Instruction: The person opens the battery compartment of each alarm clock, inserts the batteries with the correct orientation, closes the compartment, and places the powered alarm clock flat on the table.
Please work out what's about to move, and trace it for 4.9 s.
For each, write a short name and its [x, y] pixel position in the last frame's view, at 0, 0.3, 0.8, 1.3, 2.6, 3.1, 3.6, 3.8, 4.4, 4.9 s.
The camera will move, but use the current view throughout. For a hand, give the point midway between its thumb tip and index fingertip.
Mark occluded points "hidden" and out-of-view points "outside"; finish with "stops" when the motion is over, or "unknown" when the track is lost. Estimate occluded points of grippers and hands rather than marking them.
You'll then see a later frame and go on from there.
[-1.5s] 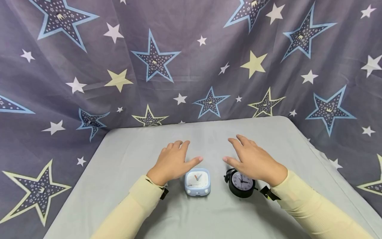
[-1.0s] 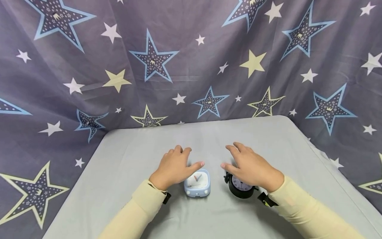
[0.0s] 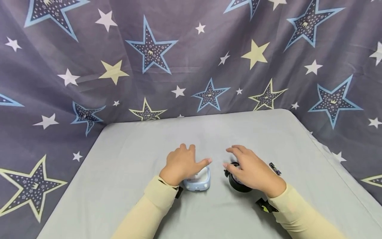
light blue square alarm clock: [197, 177] [197, 177] [197, 177] [197, 177] [198, 176] [198, 176] [199, 172] [200, 170] [203, 165] [206, 160]
left hand: [197, 154] [197, 157] [198, 159] [199, 161] [200, 167] [199, 168] [198, 165] [198, 163] [199, 156] [200, 153]
right hand: [220, 156] [225, 157] [228, 157] [228, 159] [228, 161] [228, 160] [228, 161] [228, 161] [225, 164] [220, 166]

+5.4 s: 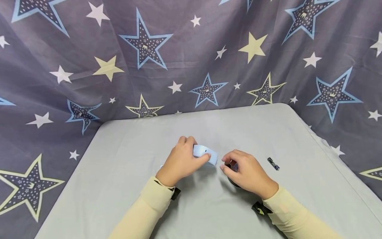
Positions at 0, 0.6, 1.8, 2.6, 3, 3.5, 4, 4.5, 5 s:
light blue square alarm clock: [204, 155] [202, 157] [199, 168] [198, 170] [198, 171] stops
left hand: [198, 152] [195, 155] [189, 170] [188, 172] [189, 172] stops

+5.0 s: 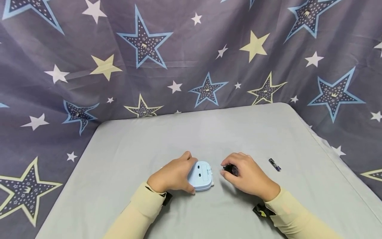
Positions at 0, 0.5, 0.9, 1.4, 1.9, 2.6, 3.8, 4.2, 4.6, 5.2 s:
right hand: [216, 168] [217, 168] [215, 166] [212, 165] [206, 165] [206, 168] [205, 171] stops

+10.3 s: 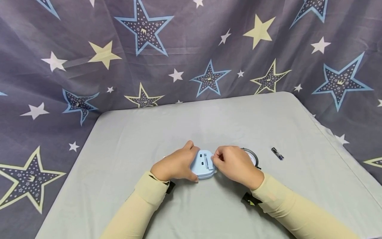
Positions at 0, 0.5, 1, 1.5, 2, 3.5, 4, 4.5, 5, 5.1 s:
light blue battery cover: [210, 163] [213, 164] [215, 167] [218, 168] [220, 169] [223, 177] stops
right hand: [210, 159] [213, 160] [215, 164] [218, 166] [222, 167] [222, 174] [226, 176] stops

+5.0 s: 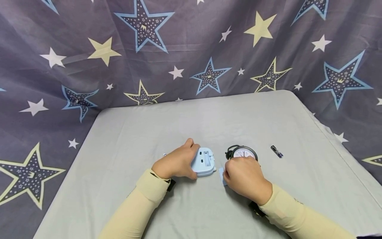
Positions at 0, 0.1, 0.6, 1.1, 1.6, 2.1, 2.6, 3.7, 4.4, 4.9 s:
left hand: [193, 162] [193, 162] [193, 163] [192, 162] [183, 162] [173, 161] [166, 163] [163, 162] stops
right hand: [227, 173] [227, 173] [227, 173] [224, 172] [213, 161] [209, 160] [206, 161] stops

